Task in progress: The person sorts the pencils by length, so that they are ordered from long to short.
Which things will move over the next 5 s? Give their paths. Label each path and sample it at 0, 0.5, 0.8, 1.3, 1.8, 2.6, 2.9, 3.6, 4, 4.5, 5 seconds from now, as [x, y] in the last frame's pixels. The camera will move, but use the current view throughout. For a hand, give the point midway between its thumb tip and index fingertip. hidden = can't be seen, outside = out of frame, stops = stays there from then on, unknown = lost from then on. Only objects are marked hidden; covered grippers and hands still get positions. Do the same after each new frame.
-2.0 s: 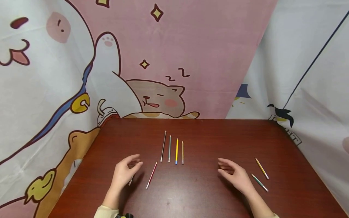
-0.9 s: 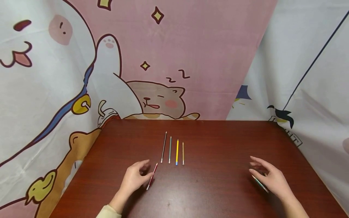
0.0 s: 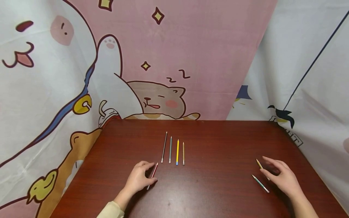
red pencil: [153, 176] [153, 176] [152, 176] [153, 176] [153, 174] [154, 174] [154, 175] [155, 174] [155, 172] [157, 171] [160, 171]
left hand: [158, 172] [159, 172] [159, 172] [159, 172] [160, 172] [159, 171] [159, 172] [160, 172] [159, 172] [161, 170] [166, 170]

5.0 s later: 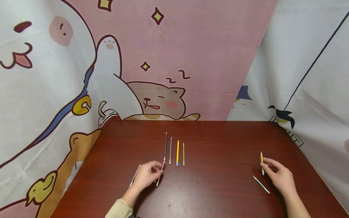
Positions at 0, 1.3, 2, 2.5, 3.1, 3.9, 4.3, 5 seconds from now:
red pencil: [160, 173] [181, 164] [187, 159] [189, 156] stops
short yellow pencil: [262, 163] [246, 163] [235, 163] [228, 163] [222, 161] [212, 160] [208, 158] [202, 157]
left hand: [166, 171] [185, 163] [192, 157] [194, 154] [195, 153] [195, 153] [194, 154] [195, 158]
right hand: [267, 163] [250, 162] [239, 162] [232, 162] [226, 161] [216, 159] [211, 158] [205, 156]

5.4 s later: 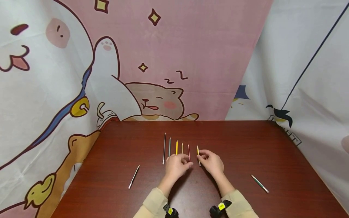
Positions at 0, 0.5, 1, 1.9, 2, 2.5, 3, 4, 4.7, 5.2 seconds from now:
left hand: [194, 161] [192, 168] [186, 173] [176, 176] [175, 176] [174, 176] [173, 175] [163, 173] [151, 170] [141, 170]
right hand: [202, 155] [201, 154] [201, 154] [200, 154] [200, 154] [199, 155] [200, 156] [214, 163] [240, 170] [252, 171]

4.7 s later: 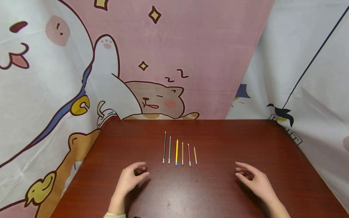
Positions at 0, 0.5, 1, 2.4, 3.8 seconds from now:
short black pencil: [134, 175] [134, 175] [134, 175] [136, 172] [170, 162]
left hand: [151, 169] [141, 169] [140, 172] [140, 172] [174, 161]
right hand: [240, 169] [253, 171] [250, 169] [239, 168] [208, 159]

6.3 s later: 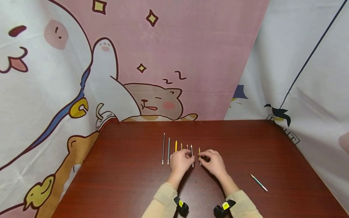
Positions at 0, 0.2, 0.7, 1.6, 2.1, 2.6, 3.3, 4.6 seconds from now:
left hand: [196, 155] [197, 155] [198, 155] [199, 156] [201, 159] [201, 163] [198, 169] unknown

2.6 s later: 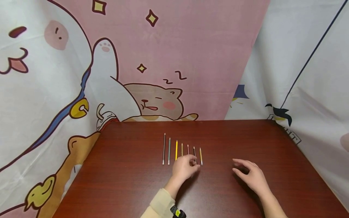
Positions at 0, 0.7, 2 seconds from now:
right hand: [237, 165] [256, 174] unknown

